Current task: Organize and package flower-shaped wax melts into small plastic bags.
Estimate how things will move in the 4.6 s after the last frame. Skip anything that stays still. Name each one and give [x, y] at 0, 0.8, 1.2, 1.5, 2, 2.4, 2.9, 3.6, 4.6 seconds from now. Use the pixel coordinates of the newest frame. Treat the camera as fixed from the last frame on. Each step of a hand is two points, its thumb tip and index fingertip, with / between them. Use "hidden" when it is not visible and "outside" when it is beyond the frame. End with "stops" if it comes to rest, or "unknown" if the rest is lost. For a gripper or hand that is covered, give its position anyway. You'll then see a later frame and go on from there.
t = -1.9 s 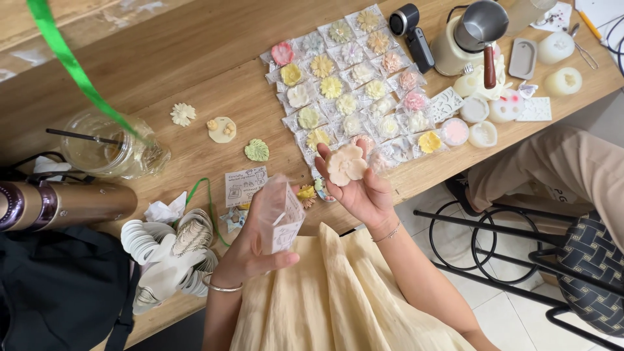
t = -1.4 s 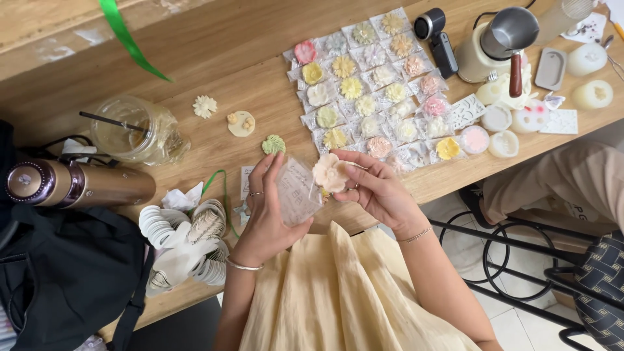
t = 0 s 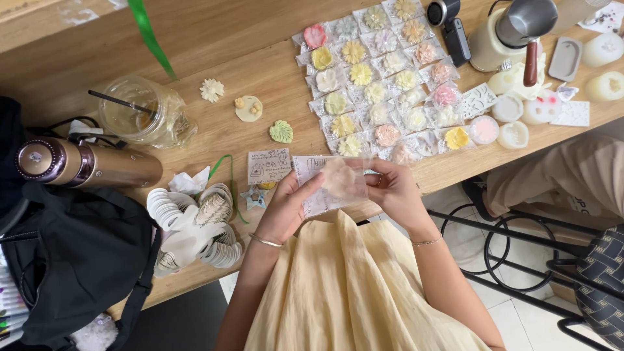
peach flower wax melt: [337, 178] [341, 208] [319, 206] [302, 202] [340, 210] [341, 196] [340, 196] [344, 188] [346, 187]
small printed plastic bag: [329, 183] [352, 206] [328, 199] [305, 193] [339, 199] [341, 189] [337, 189] [341, 178] [347, 183]
left hand: [317, 178]/[323, 165] [337, 201]/[341, 192] [311, 196]/[318, 186] [290, 193]/[296, 182] [306, 195]/[319, 181] [327, 182]/[330, 188] [319, 183]/[301, 161] [347, 188]/[342, 169] [349, 193]/[341, 176]
right hand: [353, 188]/[349, 166] [387, 205]/[380, 195] [358, 203]/[361, 195] [356, 192]/[366, 166] [361, 183]/[360, 166] [364, 173]/[368, 161] [367, 163]/[369, 166] [361, 170]/[358, 167] [371, 170]/[367, 156]

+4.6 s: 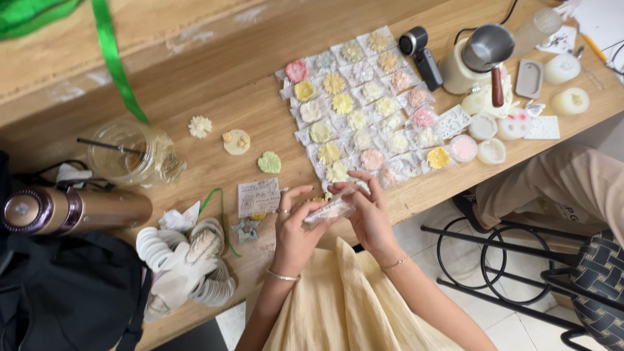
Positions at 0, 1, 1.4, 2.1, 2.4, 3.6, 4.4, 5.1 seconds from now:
peach flower wax melt: [330, 212] hidden hidden hidden [270, 80] stops
small printed plastic bag: [330, 208] hidden hidden hidden [269, 81] stops
small printed plastic bag: [258, 197] [258, 197] [258, 197] [258, 197] [258, 197] [303, 154] [307, 199] [318, 218]
left hand: [332, 217]/[323, 201] [259, 80]/[258, 83] [281, 65]/[277, 68] [280, 69]/[270, 71] [286, 151]/[268, 144] [272, 204]/[261, 186] [299, 213]/[284, 174] [301, 225]/[284, 179]
right hand: [353, 193]/[348, 179] [400, 171]/[394, 167] [389, 161]/[383, 156] [404, 170]/[398, 166] [376, 178]/[370, 176] [301, 187]/[292, 177] [301, 214]/[293, 190] [319, 198]/[312, 198]

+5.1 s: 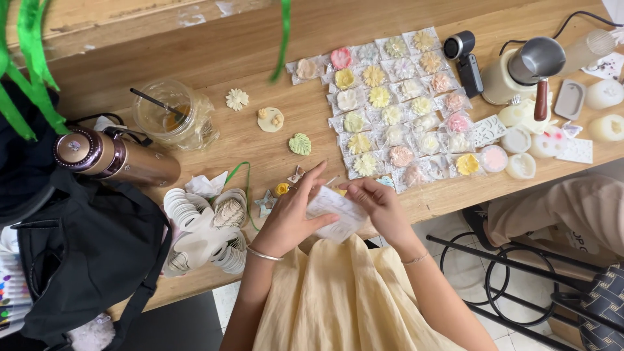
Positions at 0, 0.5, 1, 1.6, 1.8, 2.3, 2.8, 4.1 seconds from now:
cream daisy wax melt: [237, 98] [237, 98] [237, 98] [237, 98] [237, 98] [237, 98] [237, 98] [325, 142]
small printed plastic bag: [336, 214] [335, 219] [345, 214] [330, 246] [321, 251] [267, 251] [233, 270] [296, 227]
left hand: [335, 213]/[324, 164] [335, 177]/[328, 183] [346, 188]/[344, 179] [341, 272]/[321, 187] [326, 284]/[327, 204] [281, 276]/[267, 224] [252, 279]/[212, 248] [305, 248]/[286, 198]
right hand: [352, 190]/[343, 190] [341, 205]/[343, 184] [332, 224]/[331, 201] [335, 256]/[320, 250] [334, 268]/[310, 261] [288, 187]/[273, 182] [224, 117]/[224, 88] [343, 129]/[324, 114]

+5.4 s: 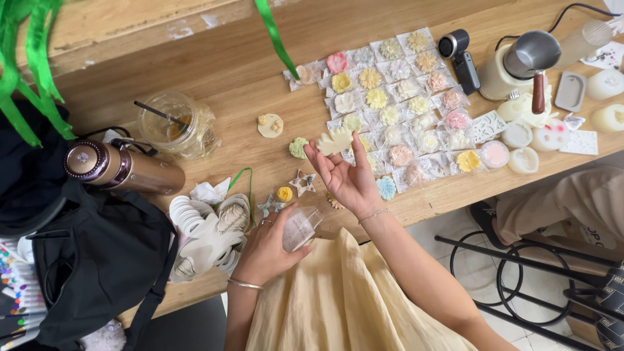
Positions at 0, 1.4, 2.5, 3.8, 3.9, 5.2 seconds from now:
cream daisy wax melt: [334, 142] [341, 143] [373, 151] [355, 144] [358, 146] [334, 184]
small printed plastic bag: [300, 228] [297, 214] [299, 210] [301, 215] [305, 202] [338, 195]
left hand: [310, 248]/[294, 202] [304, 232]/[288, 190] [309, 227]/[295, 189] [310, 231]/[295, 188] [317, 221]/[296, 167] [341, 217]/[321, 154]
right hand: [357, 133]/[315, 142] [361, 122]/[331, 126] [369, 126]/[365, 133] [370, 153]/[364, 117] [370, 154]/[367, 119] [352, 180]/[348, 171]

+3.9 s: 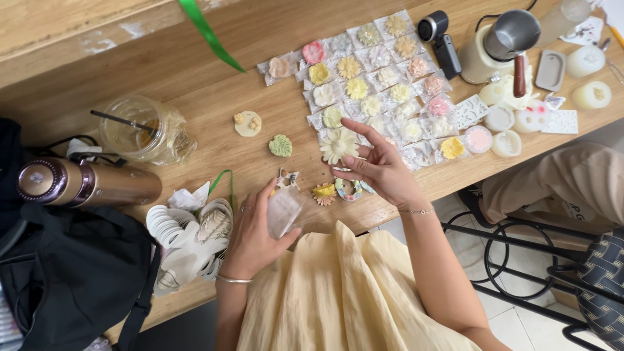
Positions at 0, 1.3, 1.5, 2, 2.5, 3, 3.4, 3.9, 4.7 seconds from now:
cream daisy wax melt: [338, 146] [316, 187] [325, 194] [334, 188] [330, 190] [324, 188] [341, 198] [350, 201] [365, 198]
small printed plastic bag: [284, 212] [318, 203] [329, 202] [318, 195] [338, 195] [334, 189] [344, 196] [351, 193] [368, 189]
left hand: [298, 230]/[272, 176] [323, 223]/[297, 161] [338, 222]/[313, 156] [303, 197]/[310, 183] [330, 201]/[332, 184] [322, 194]/[324, 179] [320, 201]/[330, 186] [356, 204]/[354, 170] [347, 174]/[344, 172]
right hand: [348, 159]/[344, 121] [332, 185]/[328, 175] [339, 194]/[336, 183] [349, 195]/[348, 177] [346, 199]/[347, 184] [373, 181]/[363, 186] [386, 172]/[380, 173] [375, 188]/[373, 183] [392, 178]/[392, 182]

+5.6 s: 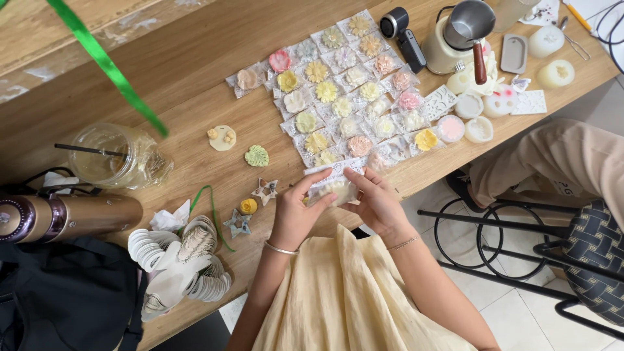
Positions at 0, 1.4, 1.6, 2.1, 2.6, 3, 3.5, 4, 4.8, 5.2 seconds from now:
cream daisy wax melt: [333, 189] [263, 119] [261, 115] [265, 114] [264, 96] [247, 95] stops
small printed plastic bag: [333, 182] [261, 120] [260, 115] [266, 114] [265, 95] [245, 96] stops
left hand: [335, 196]/[328, 170] [259, 127]/[255, 127] [258, 113]/[254, 113] [257, 101]/[245, 97] [255, 93]/[238, 94] [251, 169]/[249, 165] [187, 252]/[175, 245] [60, 297]/[24, 289] outside outside
right hand: [352, 172]/[347, 171] [382, 166]/[383, 163] [383, 165]/[385, 161] [384, 170]/[386, 167] [392, 174]/[391, 172] [372, 175]/[371, 171] [321, 180]/[318, 181] [239, 192]/[233, 180] outside outside

